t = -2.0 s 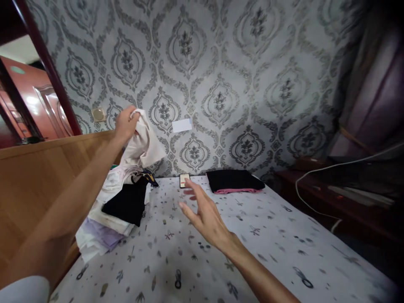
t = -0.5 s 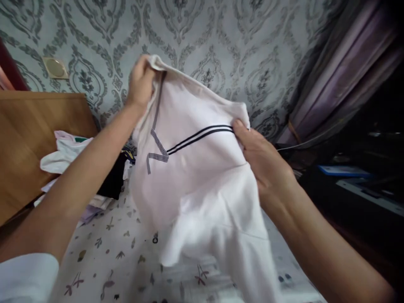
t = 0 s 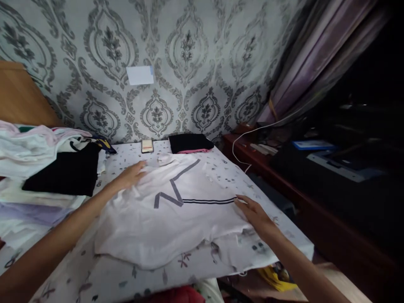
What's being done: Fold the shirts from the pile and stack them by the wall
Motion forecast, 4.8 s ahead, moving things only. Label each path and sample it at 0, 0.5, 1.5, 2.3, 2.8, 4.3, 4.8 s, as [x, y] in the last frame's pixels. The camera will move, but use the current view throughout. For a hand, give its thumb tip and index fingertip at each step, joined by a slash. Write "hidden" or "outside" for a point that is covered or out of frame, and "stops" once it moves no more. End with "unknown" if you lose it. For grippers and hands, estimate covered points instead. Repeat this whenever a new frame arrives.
white shirt with navy stripes: [174, 206] [170, 208] [169, 210] [164, 187] [164, 190] [160, 194] [159, 194]
left hand: [146, 172]/[147, 164] [109, 190]/[106, 192] [136, 180]/[141, 178] [122, 151]/[122, 150] [121, 171]/[115, 166] unknown
right hand: [232, 198]/[231, 197] [232, 220]/[230, 224] [189, 148]/[189, 149] unknown

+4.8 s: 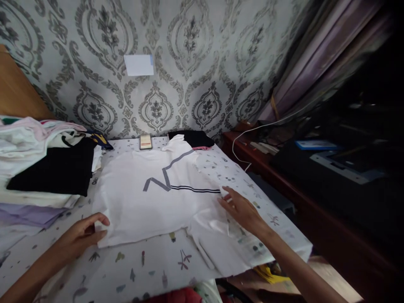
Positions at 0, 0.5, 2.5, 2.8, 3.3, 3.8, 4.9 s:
white shirt with navy stripes: [159, 194] [160, 196] [160, 194] [158, 191] [161, 201] stops
right hand: [219, 199]/[219, 189] [221, 189]/[223, 194] [184, 132]/[182, 133] [188, 133]/[192, 134] [201, 170]/[208, 175] [200, 158]/[203, 162] [202, 159]/[204, 167]

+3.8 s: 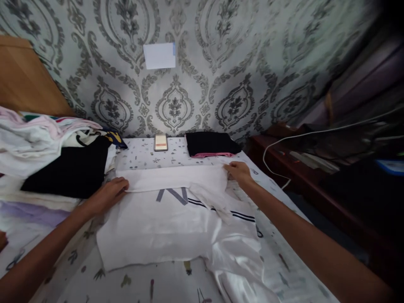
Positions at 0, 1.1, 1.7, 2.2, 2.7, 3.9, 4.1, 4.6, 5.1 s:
white shirt with navy stripes: [174, 215] [174, 217] [176, 222] [175, 226] [171, 220] [168, 211] [169, 214] [177, 218] [170, 210]
left hand: [126, 191]/[124, 194] [166, 190]/[170, 187] [201, 201]/[206, 205] [191, 212]/[193, 214] [190, 208]/[196, 215] [220, 203]/[225, 194] [220, 203]/[225, 193] [200, 199]/[206, 190] [143, 184]/[140, 172]
right hand: [221, 167]/[225, 172] [226, 169]/[227, 179] [229, 207]/[216, 196] [226, 199]/[219, 198] [234, 185]/[226, 182] [225, 164]/[221, 160] [226, 163]/[220, 158] [216, 169]/[212, 167] [188, 184]/[185, 175]

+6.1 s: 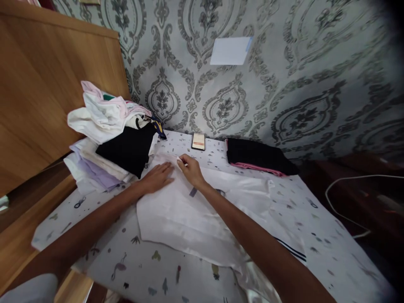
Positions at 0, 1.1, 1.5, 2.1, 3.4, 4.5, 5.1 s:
white shirt with navy stripes: [205, 210] [205, 216] [205, 215] [205, 216] [204, 222] [202, 198] [200, 194]
left hand: [172, 179]/[173, 169] [142, 185]/[139, 182] [151, 181]/[151, 188] [153, 199]/[157, 185] [217, 288]/[235, 279] unknown
right hand: [177, 161]/[177, 165] [149, 224]/[146, 229] [159, 211]/[165, 212] [180, 253]/[171, 239] outside [296, 245]/[291, 247] [249, 200]/[242, 192]

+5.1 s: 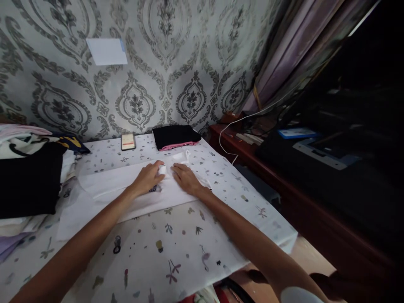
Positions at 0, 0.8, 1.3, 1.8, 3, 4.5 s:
white shirt with navy stripes: [136, 189] [144, 189] [138, 193] [140, 191] [134, 194] [142, 191]
left hand: [161, 174]/[163, 165] [132, 192]/[132, 193] [84, 212]/[81, 212] [85, 214]/[85, 214] [161, 189]/[163, 181] [125, 202]/[131, 193]
right hand: [173, 173]/[169, 169] [172, 176]/[170, 169] [138, 209]/[132, 210] [134, 222]/[128, 219] [208, 193]/[210, 198] [190, 161]/[186, 160]

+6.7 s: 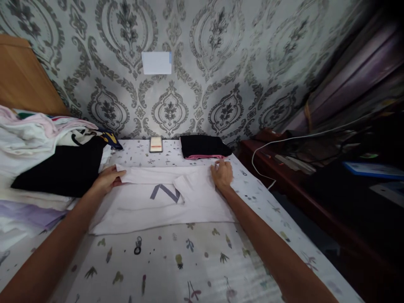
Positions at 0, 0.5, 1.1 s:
left hand: [129, 173]/[123, 166] [125, 177]/[121, 169] [145, 181]/[143, 170]
right hand: [212, 165]/[212, 164] [177, 187]/[175, 187] [170, 178]/[168, 171]

